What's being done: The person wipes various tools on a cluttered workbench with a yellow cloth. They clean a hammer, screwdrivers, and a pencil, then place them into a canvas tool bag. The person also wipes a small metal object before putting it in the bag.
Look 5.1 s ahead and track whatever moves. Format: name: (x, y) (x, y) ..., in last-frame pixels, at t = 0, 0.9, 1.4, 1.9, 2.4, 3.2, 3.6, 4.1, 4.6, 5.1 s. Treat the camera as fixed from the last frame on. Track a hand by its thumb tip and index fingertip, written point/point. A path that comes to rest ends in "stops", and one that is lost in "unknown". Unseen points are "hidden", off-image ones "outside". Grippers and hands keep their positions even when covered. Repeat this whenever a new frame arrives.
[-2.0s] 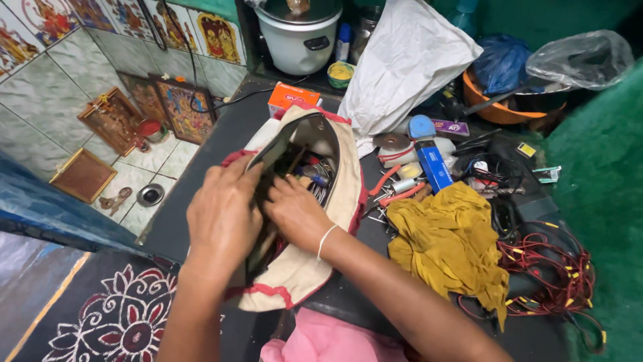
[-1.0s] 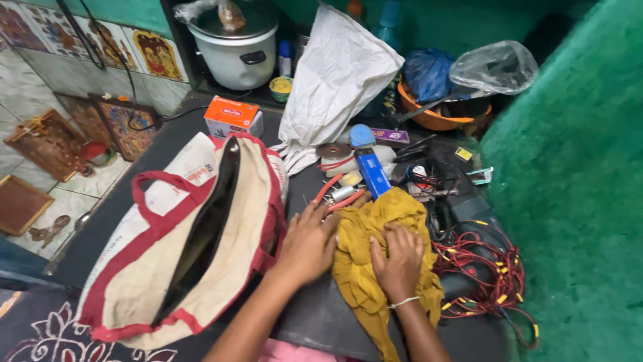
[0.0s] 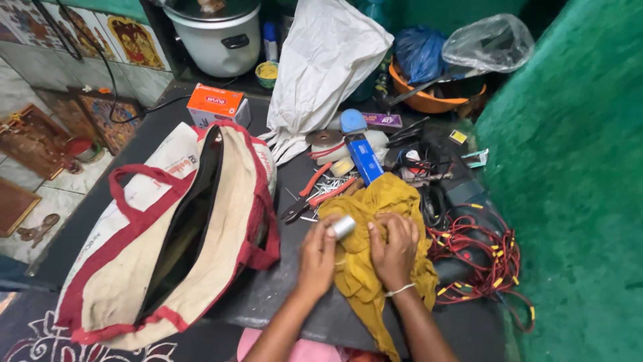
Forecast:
yellow cloth: (375, 246) (385, 265) (377, 247) (379, 255) (378, 254) (366, 254) (367, 249) (376, 257) (382, 257) (383, 263)
small silver cylindrical capacitor: (342, 227) (345, 244) (340, 241) (335, 238) (323, 236) (319, 242) (319, 248) (319, 256) (338, 249) (364, 246)
left hand: (328, 229)/(333, 217) (343, 257)/(342, 233) (318, 234)/(328, 229) (321, 239)/(321, 230) (324, 238)/(323, 225) (310, 235)/(319, 224) (306, 231)/(320, 229) (305, 230)/(322, 226) (327, 246)/(336, 225) (372, 270)/(368, 241)
right hand: (372, 226)/(379, 223) (364, 211)/(362, 238) (326, 268)/(327, 246) (330, 250)/(338, 240) (335, 253)/(337, 242) (371, 224)/(368, 213) (316, 276)/(317, 257) (336, 266)/(338, 237) (327, 258)/(334, 240) (380, 227)/(364, 239)

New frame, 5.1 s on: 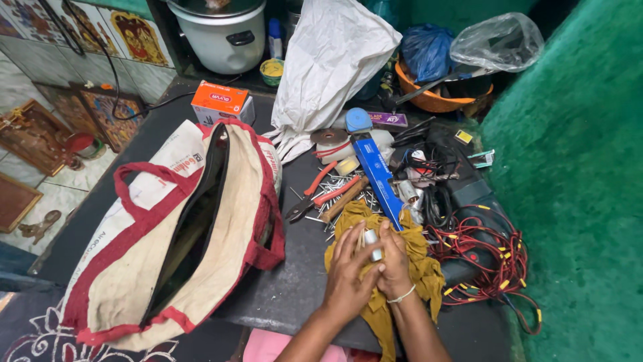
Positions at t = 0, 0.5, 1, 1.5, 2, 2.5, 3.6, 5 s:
yellow cloth: (392, 261) (380, 254) (390, 255) (381, 259) (385, 256) (395, 259) (378, 259) (369, 266)
small silver cylindrical capacitor: (372, 244) (328, 223) hidden hidden hidden (187, 221) (187, 221) hidden
blue spirit level: (378, 179) (378, 179) (378, 179) (378, 179) (378, 179) (389, 177) (303, 168) (236, 189)
left hand: (381, 268)/(377, 240) (350, 234)/(329, 206) (355, 237)/(359, 214) (220, 228)/(226, 220) (245, 201)/(242, 192) (390, 164)/(366, 144) (278, 124)/(298, 118) (107, 234)/(145, 184)
right hand: (388, 225)/(371, 237) (413, 215)/(386, 212) (362, 235)/(355, 233) (375, 222)/(365, 229) (371, 225)/(363, 223) (371, 229)/(367, 228) (399, 224)/(389, 219) (385, 240)/(380, 237)

